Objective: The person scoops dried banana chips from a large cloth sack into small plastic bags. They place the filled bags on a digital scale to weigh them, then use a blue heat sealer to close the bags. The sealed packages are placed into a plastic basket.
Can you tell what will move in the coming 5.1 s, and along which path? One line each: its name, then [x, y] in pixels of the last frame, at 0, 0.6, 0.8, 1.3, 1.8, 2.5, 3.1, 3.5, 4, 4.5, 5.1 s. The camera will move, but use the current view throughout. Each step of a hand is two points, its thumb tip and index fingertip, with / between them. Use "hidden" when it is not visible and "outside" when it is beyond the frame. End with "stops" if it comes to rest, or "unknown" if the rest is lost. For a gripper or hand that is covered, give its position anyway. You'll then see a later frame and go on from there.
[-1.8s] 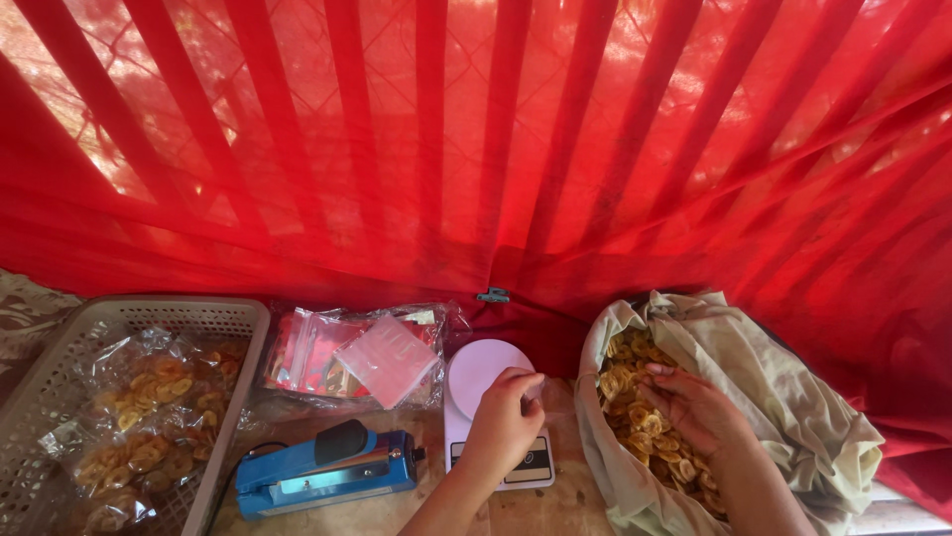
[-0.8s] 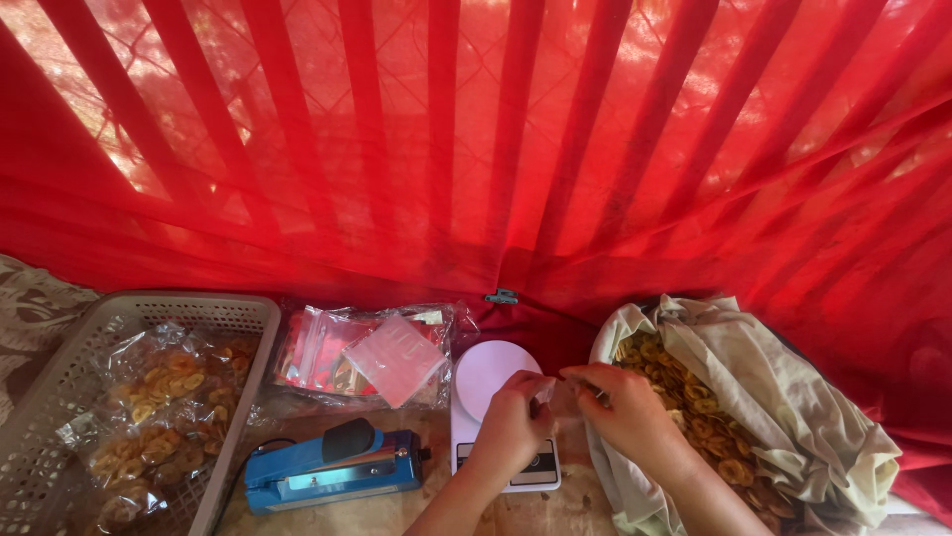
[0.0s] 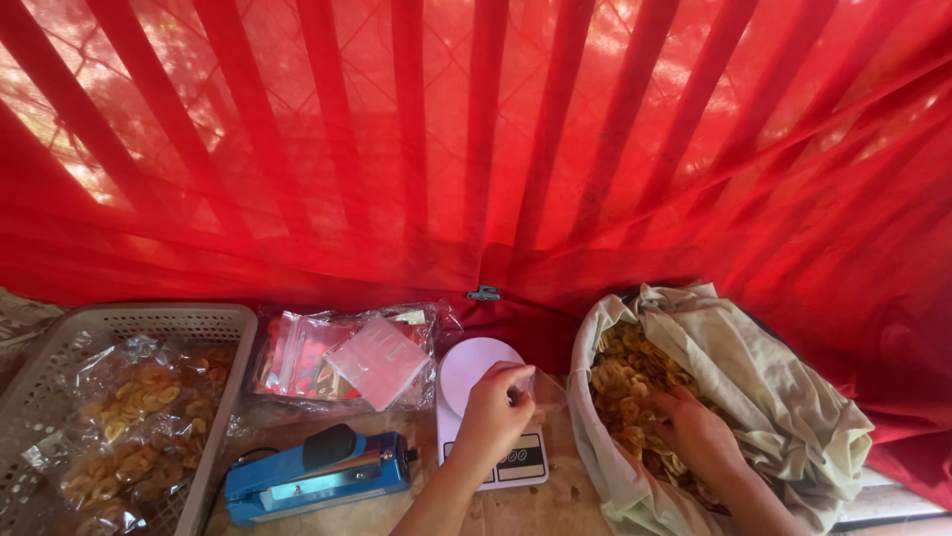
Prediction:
small clear plastic bag: [538, 393] [549, 402] [542, 399] [565, 409] [545, 398] [560, 409] [540, 392] [578, 416] [554, 398] [575, 410] [553, 399]
left hand: [527, 394]/[533, 369] [540, 407]/[546, 381] [531, 403]/[536, 375] [553, 417]/[559, 388] [537, 403]/[543, 378] [550, 418]/[555, 386] [526, 397]/[530, 370] [578, 431]/[581, 396] [547, 403]/[551, 373] [570, 416]/[572, 385] [542, 400]/[546, 369]
right hand: [652, 428]/[650, 405] [613, 385]/[603, 369] [643, 425]/[617, 401] [605, 390]/[592, 369] [652, 443]/[660, 434] [588, 399]/[579, 382] [688, 418]/[689, 407] [620, 405]/[608, 389] [695, 407]/[689, 394] [630, 401]/[618, 373] [673, 428]/[668, 398]

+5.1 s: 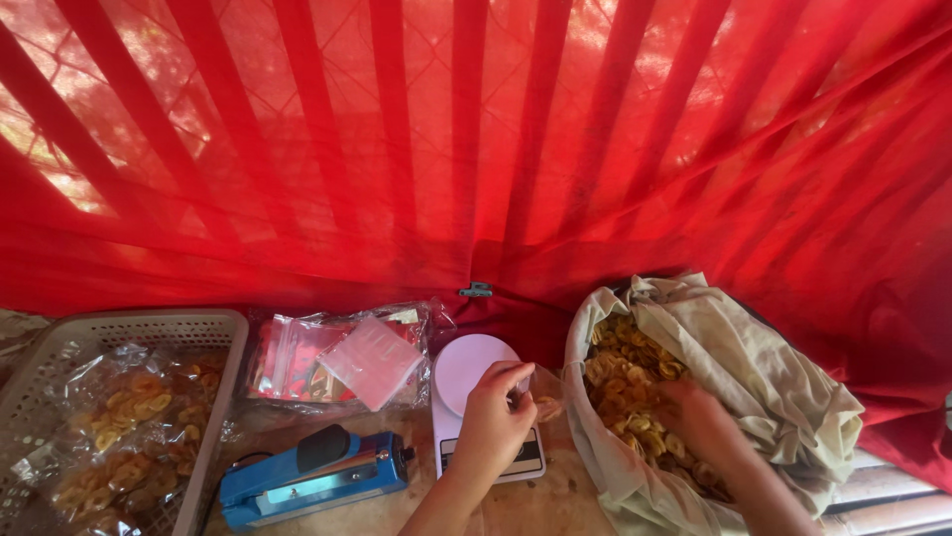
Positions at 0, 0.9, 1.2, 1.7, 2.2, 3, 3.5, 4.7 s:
dried banana chip: hidden hidden [648, 402] [558, 387] hidden hidden hidden hidden
left hand: [531, 397]/[533, 365] [537, 403]/[540, 376] [534, 403]/[537, 376] [544, 406]/[547, 380] [533, 395]/[535, 367] [537, 394]/[539, 364] [552, 404]/[550, 376] [523, 390]/[525, 359]
right hand: [663, 419]/[658, 389] [642, 404]/[645, 391] [639, 410]/[642, 392] [579, 386]/[573, 372] [665, 412]/[658, 396] [651, 436]/[648, 418] [593, 393]/[597, 380] [663, 396]/[647, 387]

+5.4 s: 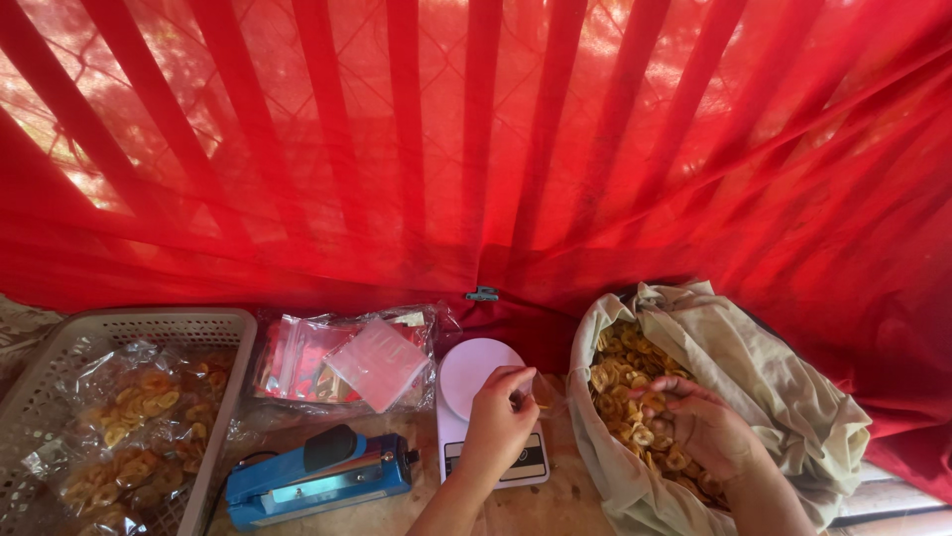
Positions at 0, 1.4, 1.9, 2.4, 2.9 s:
left hand: [534, 400]/[535, 370] [541, 406]/[542, 378] [547, 411]/[548, 381] [533, 402]/[535, 370] [513, 390]/[514, 357]
right hand: [672, 404]/[657, 387] [644, 416]/[649, 407] [616, 399]/[616, 394] [587, 380]/[597, 376] [566, 454]/[563, 451]

